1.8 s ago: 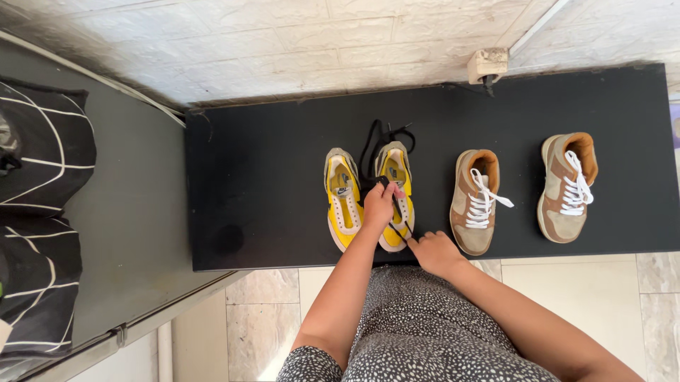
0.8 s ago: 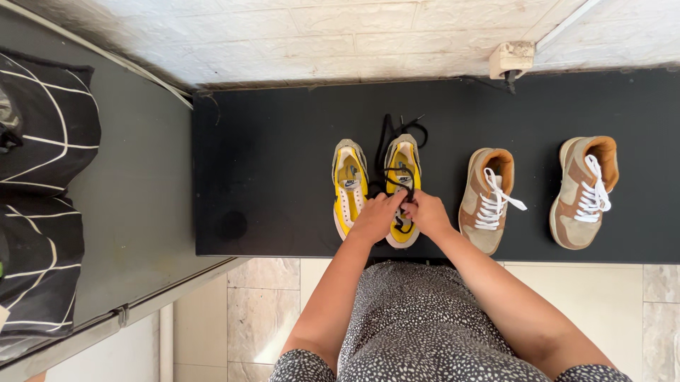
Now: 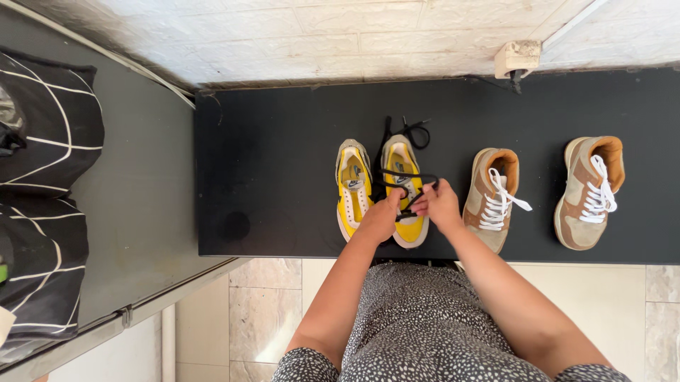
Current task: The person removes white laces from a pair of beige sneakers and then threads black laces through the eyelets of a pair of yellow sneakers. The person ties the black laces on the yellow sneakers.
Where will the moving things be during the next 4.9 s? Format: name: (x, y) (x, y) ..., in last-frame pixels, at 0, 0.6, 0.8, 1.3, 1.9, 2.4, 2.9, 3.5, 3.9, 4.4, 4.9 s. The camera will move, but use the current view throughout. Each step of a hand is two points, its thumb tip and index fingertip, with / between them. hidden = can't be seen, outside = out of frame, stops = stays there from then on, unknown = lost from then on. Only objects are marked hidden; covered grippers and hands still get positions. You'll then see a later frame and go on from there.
left hand: (390, 219)/(401, 196) (397, 211)/(404, 201) (397, 211)/(405, 205) (405, 221)/(407, 214) (404, 221)/(402, 216) (409, 217)/(410, 212) (411, 209)/(407, 198) (413, 206)/(411, 205) (406, 199)/(406, 197) (405, 209)/(406, 205) (408, 210)/(409, 205)
right hand: (421, 187)/(423, 190) (427, 227)/(426, 222) (421, 234)/(418, 224) (420, 216)/(416, 209) (423, 213)/(426, 213) (430, 211)/(431, 205) (433, 213)/(429, 214) (420, 211)/(425, 217) (421, 212)/(422, 213) (414, 222)/(426, 211) (416, 223)/(426, 212)

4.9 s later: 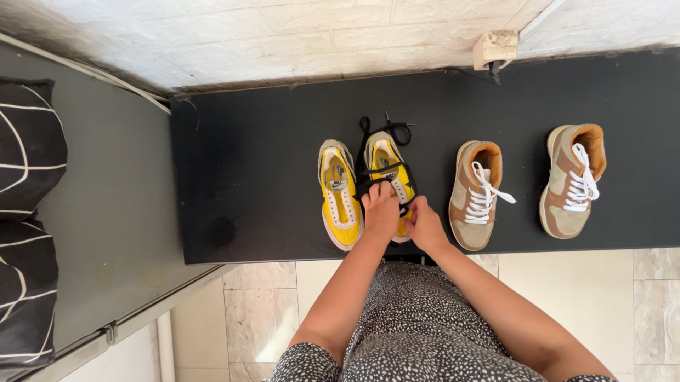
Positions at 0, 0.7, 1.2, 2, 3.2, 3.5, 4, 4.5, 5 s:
black shoelace: (386, 169) (387, 174) (387, 182) (501, 146) (402, 184) (393, 205) (426, 173) (399, 167) (395, 169)
left hand: (395, 207)/(396, 202) (401, 197)/(393, 199) (393, 185)/(389, 191) (463, 191)/(500, 180) (405, 204)/(405, 190) (405, 228)/(403, 217) (388, 209)/(383, 210) (385, 147)/(390, 153) (375, 148)/(389, 147)
right hand: (405, 220)/(414, 208) (405, 224)/(417, 204) (409, 209)/(410, 210) (559, 205)/(522, 183) (402, 161)/(394, 177) (401, 181)/(395, 199) (573, 79)/(567, 96) (441, 133)/(453, 116) (401, 187)/(396, 181)

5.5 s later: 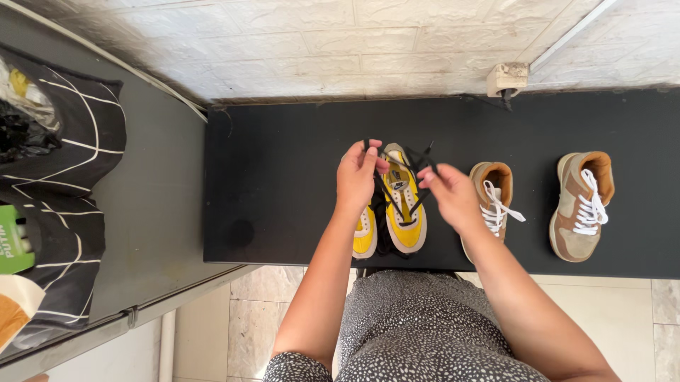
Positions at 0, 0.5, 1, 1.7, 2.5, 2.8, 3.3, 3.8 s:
black shoelace: (404, 178) (414, 172) (411, 174) (403, 192) (412, 219) (412, 220) (414, 216) (399, 187)
left hand: (374, 146)/(382, 143) (415, 146)/(431, 146) (377, 167)/(372, 175) (459, 214)/(460, 225) (443, 279)/(442, 285) (450, 277)/(453, 255) (392, 204)/(395, 201) (440, 204)/(441, 186)
right hand: (427, 175)/(420, 176) (415, 180)/(406, 150) (447, 146)/(435, 152) (476, 133)/(460, 143) (586, 98)/(564, 108) (566, 109)/(562, 104) (441, 186)/(438, 182) (430, 188)/(430, 186)

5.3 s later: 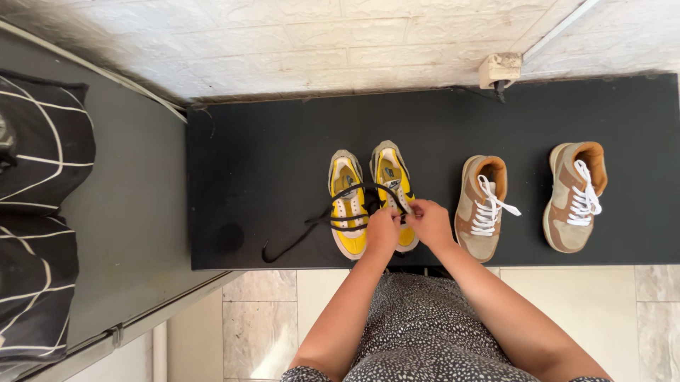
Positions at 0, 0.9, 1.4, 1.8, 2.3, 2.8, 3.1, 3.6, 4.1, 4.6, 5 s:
black shoelace: (382, 196) (379, 202) (379, 201) (378, 198) (406, 214) (402, 211) (402, 214) (407, 213) (421, 208) (406, 210) (405, 211)
left hand: (399, 216)/(397, 214) (408, 217)/(405, 217) (408, 214)/(406, 214) (406, 222)/(401, 203) (402, 229)/(387, 199) (380, 226)/(381, 215) (401, 227)/(400, 210) (401, 232)/(396, 198) (401, 231)/(399, 207) (400, 216)/(398, 212) (400, 217)/(400, 214)
right hand: (408, 215)/(411, 203) (416, 217)/(414, 211) (417, 215)/(412, 209) (423, 208)/(422, 208) (524, 164)/(523, 164) (423, 212)/(420, 200) (416, 215)/(415, 209) (477, 189)/(472, 188) (618, 179)/(609, 181) (414, 203)/(415, 203) (411, 208)/(414, 210)

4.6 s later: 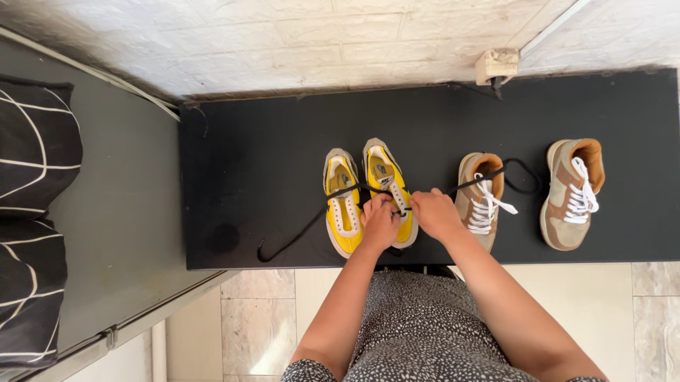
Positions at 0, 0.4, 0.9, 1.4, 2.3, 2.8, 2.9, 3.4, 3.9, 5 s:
black shoelace: (404, 209) (403, 210) (407, 211) (395, 210) (407, 192) (430, 194) (428, 197) (415, 199) (412, 199) (399, 211)
left hand: (398, 215)/(396, 211) (398, 216)/(398, 213) (386, 205)/(385, 193) (400, 192)/(396, 195) (409, 165)/(414, 164) (392, 214)/(400, 205) (393, 212)/(401, 206) (396, 214)/(397, 210) (389, 215)/(391, 213) (367, 211)/(375, 216)
right hand: (412, 202)/(413, 202) (409, 207)/(413, 209) (417, 216)/(413, 211) (396, 204)/(392, 179) (401, 218)/(402, 220) (429, 201)/(432, 198) (425, 205)/(427, 202) (411, 212)/(412, 207) (404, 217)/(405, 212) (405, 232)/(405, 201)

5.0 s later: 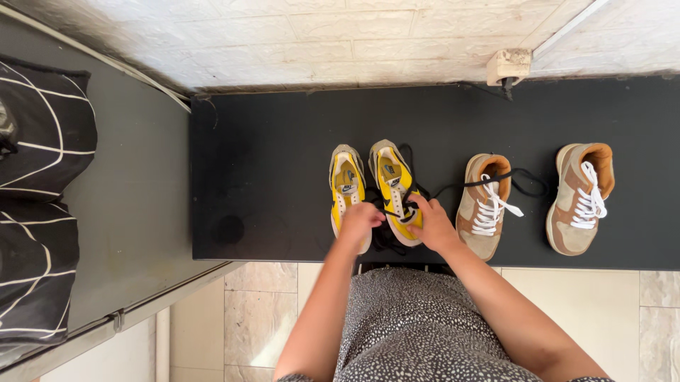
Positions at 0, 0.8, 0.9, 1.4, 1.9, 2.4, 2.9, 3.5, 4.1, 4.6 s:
black shoelace: (405, 208) (406, 203) (407, 203) (400, 214) (400, 212) (402, 212) (408, 209) (404, 187) (402, 205) (373, 195)
left hand: (373, 207)/(381, 212) (398, 214)/(389, 213) (395, 213)/(390, 210) (328, 190)/(325, 187) (382, 214)/(382, 225) (390, 208)/(388, 208) (400, 208)/(399, 200) (409, 206)/(411, 176) (268, 171)/(269, 167) (384, 167)/(397, 169)
right hand: (410, 229)/(411, 199) (406, 234)/(410, 212) (406, 235)/(410, 213) (399, 230)/(418, 210) (408, 220)/(411, 208) (415, 224)/(401, 214) (413, 216)/(418, 213) (406, 194)/(403, 195) (465, 152)/(461, 154) (405, 225)/(407, 227)

